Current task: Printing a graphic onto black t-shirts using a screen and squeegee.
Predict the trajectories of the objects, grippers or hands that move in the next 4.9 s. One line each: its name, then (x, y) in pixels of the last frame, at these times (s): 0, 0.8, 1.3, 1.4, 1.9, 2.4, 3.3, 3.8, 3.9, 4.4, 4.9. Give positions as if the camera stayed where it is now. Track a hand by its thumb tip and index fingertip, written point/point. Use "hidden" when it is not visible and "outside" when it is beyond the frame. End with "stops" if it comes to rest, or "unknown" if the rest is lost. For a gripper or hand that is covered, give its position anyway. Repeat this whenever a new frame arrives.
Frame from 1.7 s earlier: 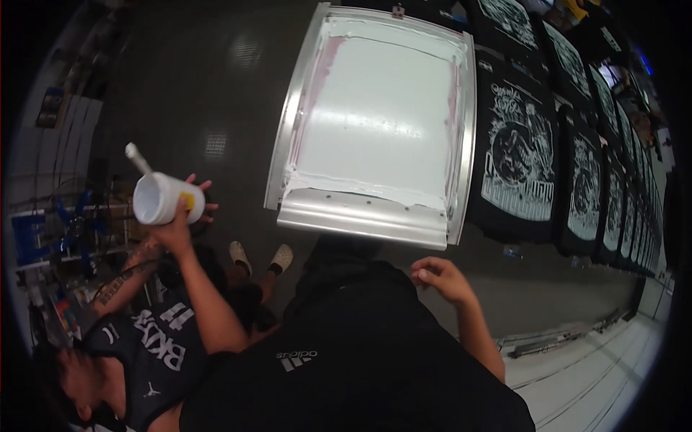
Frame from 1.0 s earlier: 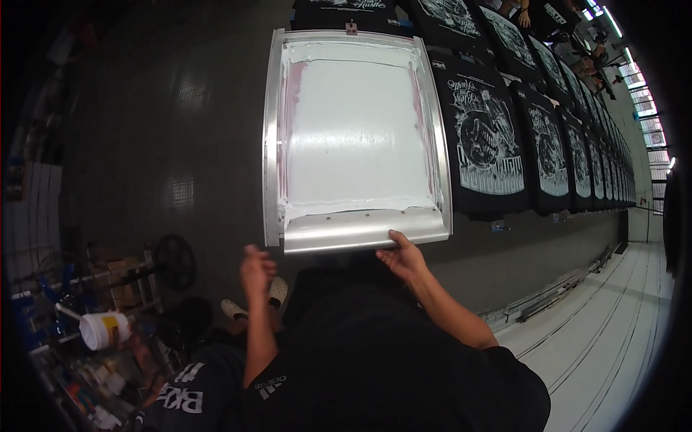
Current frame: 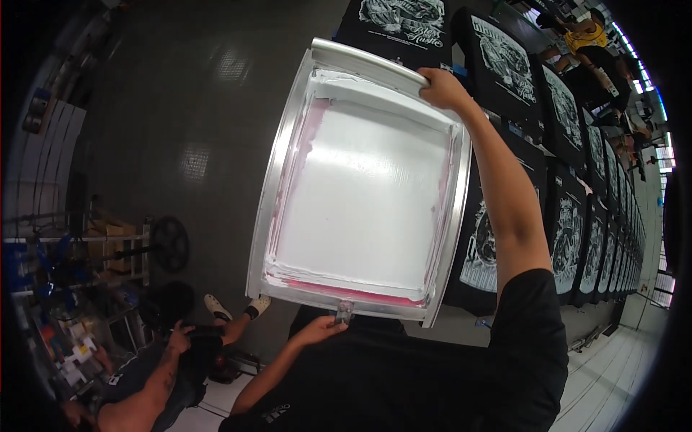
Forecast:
aluminium squeegee: (384, 71) (371, 161) (366, 221) (378, 162) (384, 81) (375, 188) (346, 308) (377, 161) (380, 133) (376, 167) (349, 303)
left hand: (347, 325)/(339, 332) (348, 322)/(340, 331) (343, 321)/(341, 327) (342, 323)/(336, 327) (336, 99)/(341, 72) (296, 190)/(304, 176) (271, 303)/(279, 292) (299, 155)/(308, 142) (308, 126)/(316, 113) (296, 153)/(294, 138) (273, 303)/(281, 292)
right hand: (425, 91)/(418, 78) (402, 166)/(386, 151) (403, 233)/(394, 219) (414, 177)/(404, 164) (414, 96)/(411, 80) (440, 209)/(435, 197) (413, 324)/(409, 310) (444, 194)/(437, 175) (445, 165)/(439, 147) (451, 191)/(446, 176) (416, 323)/(412, 306)

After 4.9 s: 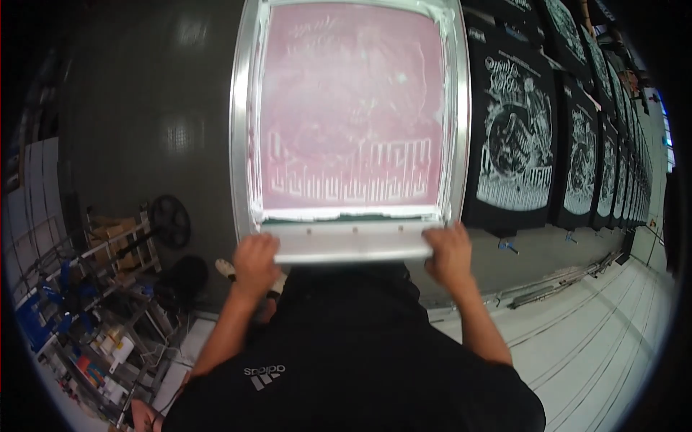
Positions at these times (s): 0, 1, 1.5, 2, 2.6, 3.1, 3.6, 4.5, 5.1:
aluminium screen printing frame: (350, 111) (350, 111) (350, 111) (350, 111) (352, 114) (356, 114) (357, 102) (361, 104) (494, 130)
aluminium squeegee: (353, 242) (355, 226) (353, 191) outside outside (353, 32) (355, 244) (374, 205) (509, 208)
left hand: (270, 257)/(276, 242) (262, 238)/(268, 218) (265, 205)/(272, 188) (295, 6)/outside (350, 272)/(344, 277) (357, 264)/(350, 272) (361, 253)/(352, 262) (228, 210)/(231, 197) (427, 208)/(421, 198)
right hand: (434, 253)/(427, 235) (447, 235)/(437, 216) (436, 211)/(430, 191) (442, 20)/(432, 7) (432, 1)/outside (404, 37)/(386, 28) (398, 256)/(389, 247) (460, 214)/(460, 201) (558, 223)/(559, 211)

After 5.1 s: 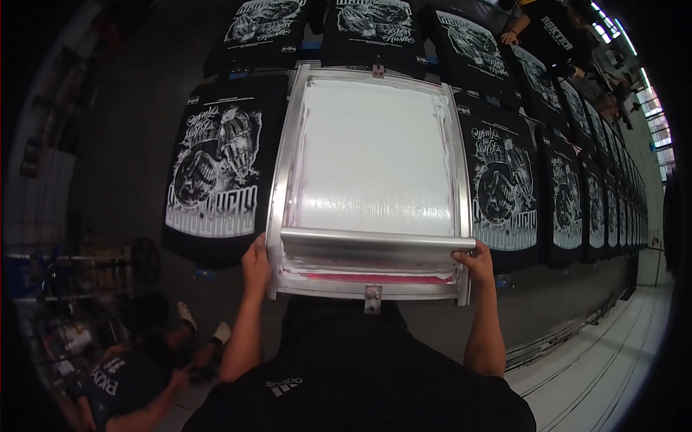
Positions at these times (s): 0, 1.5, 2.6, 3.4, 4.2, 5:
aluminium squeegee: (375, 246) (383, 211) (380, 272) (377, 114) (377, 270) (380, 91)
left hand: (260, 240)/(266, 235) (315, 203)/(313, 195) (311, 276)/(315, 261) (316, 110)/(320, 100) (302, 282)/(310, 266) (329, 92)/(323, 80)
right hand: (456, 257)/(458, 243) (461, 227)/(453, 216) (449, 278)/(443, 265) (437, 127)/(434, 120) (450, 277)/(439, 262) (440, 99)/(436, 91)

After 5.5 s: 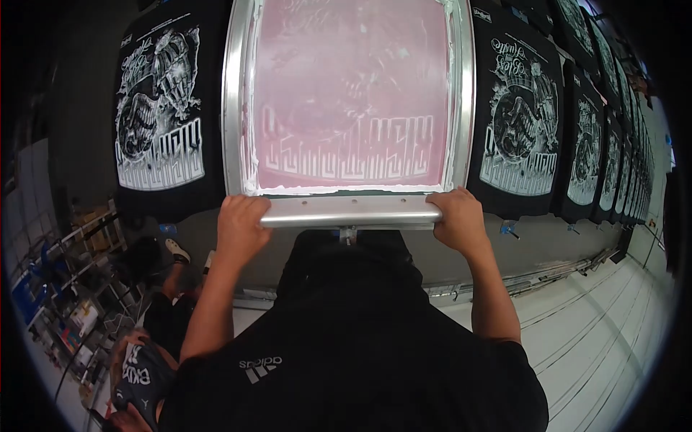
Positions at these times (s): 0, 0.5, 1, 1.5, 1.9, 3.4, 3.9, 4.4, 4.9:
aluminium screen printing frame: (349, 89) (349, 89) (349, 89) (351, 94) (353, 88) (430, 90) (515, 120) (515, 125) (513, 120)
aluminium squeegee: (351, 211) (352, 40) outside outside (347, 44) (439, 199) (520, 196) (520, 185) (513, 181)
left hand: (265, 226)/(266, 211) (258, 46)/(268, 31) outside (353, 254)/(342, 263) (357, 244)/(349, 253) (290, 183)/(294, 173) (446, 178)/(432, 169) (444, 166)/(432, 159) (443, 164)/(431, 155)
right hand: (441, 220)/(432, 203) (445, 65)/(437, 50) outside outside (401, 49)/(380, 35) (517, 218)/(521, 206) (565, 213)/(566, 202) (566, 202)/(566, 192) (560, 199)/(559, 189)

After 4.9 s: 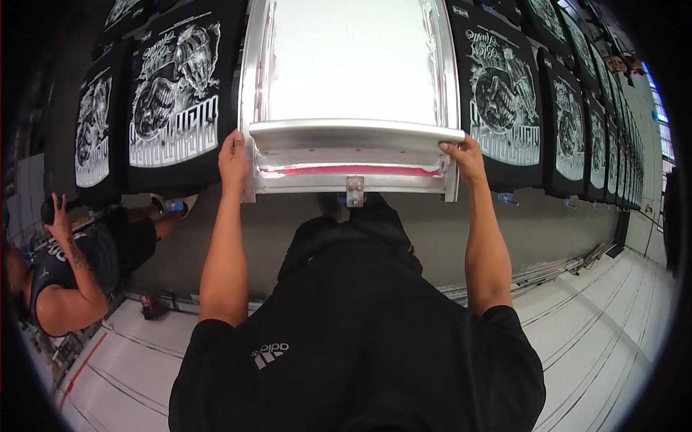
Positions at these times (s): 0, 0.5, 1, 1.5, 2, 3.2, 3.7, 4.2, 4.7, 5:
aluminium squeegee: (355, 138) (356, 147) (348, 0) (354, 143) (353, 184) (353, 172) (351, 54) (350, 34) (355, 183) (351, 72)
left hand: (237, 134)/(240, 131) (273, 145)/(277, 133) (277, 10)/outside (260, 164)/(264, 142) (270, 196)/(277, 178) (269, 186)/(276, 170) (276, 64)/(281, 49) (273, 35)/(265, 27) (271, 201)/(276, 187) (271, 85)/(277, 68)
right hand: (441, 147)/(442, 137) (444, 164)/(438, 152) (417, 14)/(413, 7) (448, 155)/(439, 139) (433, 198)/(425, 181) (441, 182)/(429, 165) (431, 72)/(423, 58) (437, 47)/(430, 37) (436, 196)/(428, 178) (430, 89)/(421, 76)

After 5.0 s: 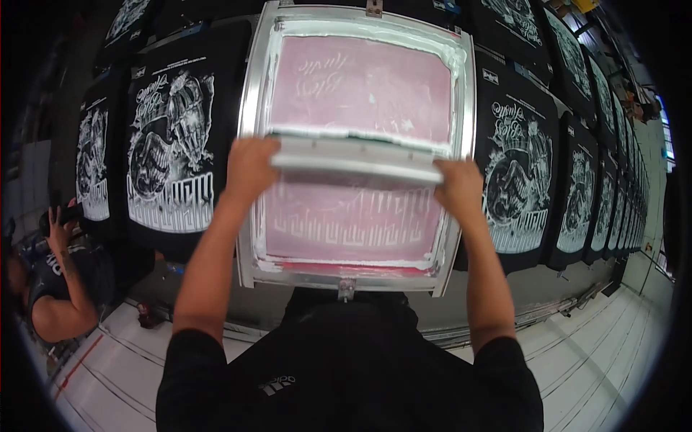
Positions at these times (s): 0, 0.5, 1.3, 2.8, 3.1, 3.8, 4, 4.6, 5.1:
aluminium screen printing frame: (358, 144) (358, 144) (352, 153) (366, 148) (480, 166) (499, 178) (500, 180) (503, 170) (498, 171)
aluminium squeegee: (358, 160) (357, 21) (353, 31) (370, 238) (478, 248) (503, 239) (505, 235) stops
left hand: (270, 166)/(276, 146) (282, 12)/outside (351, 299)/(348, 306) (242, 229)/(244, 221) (384, 239)/(375, 225) (435, 235)/(417, 226) (441, 229)/(425, 220) (442, 226)/(427, 218) (433, 222)/(421, 215)
right hand: (442, 181)/(435, 166) (447, 41)/(436, 26) (407, 42)/(391, 29) (454, 249)/(456, 235) (534, 265)/(536, 253) (551, 249)/(551, 239) (552, 250)/(552, 239) (551, 241)/(553, 231) (550, 243)/(549, 231)

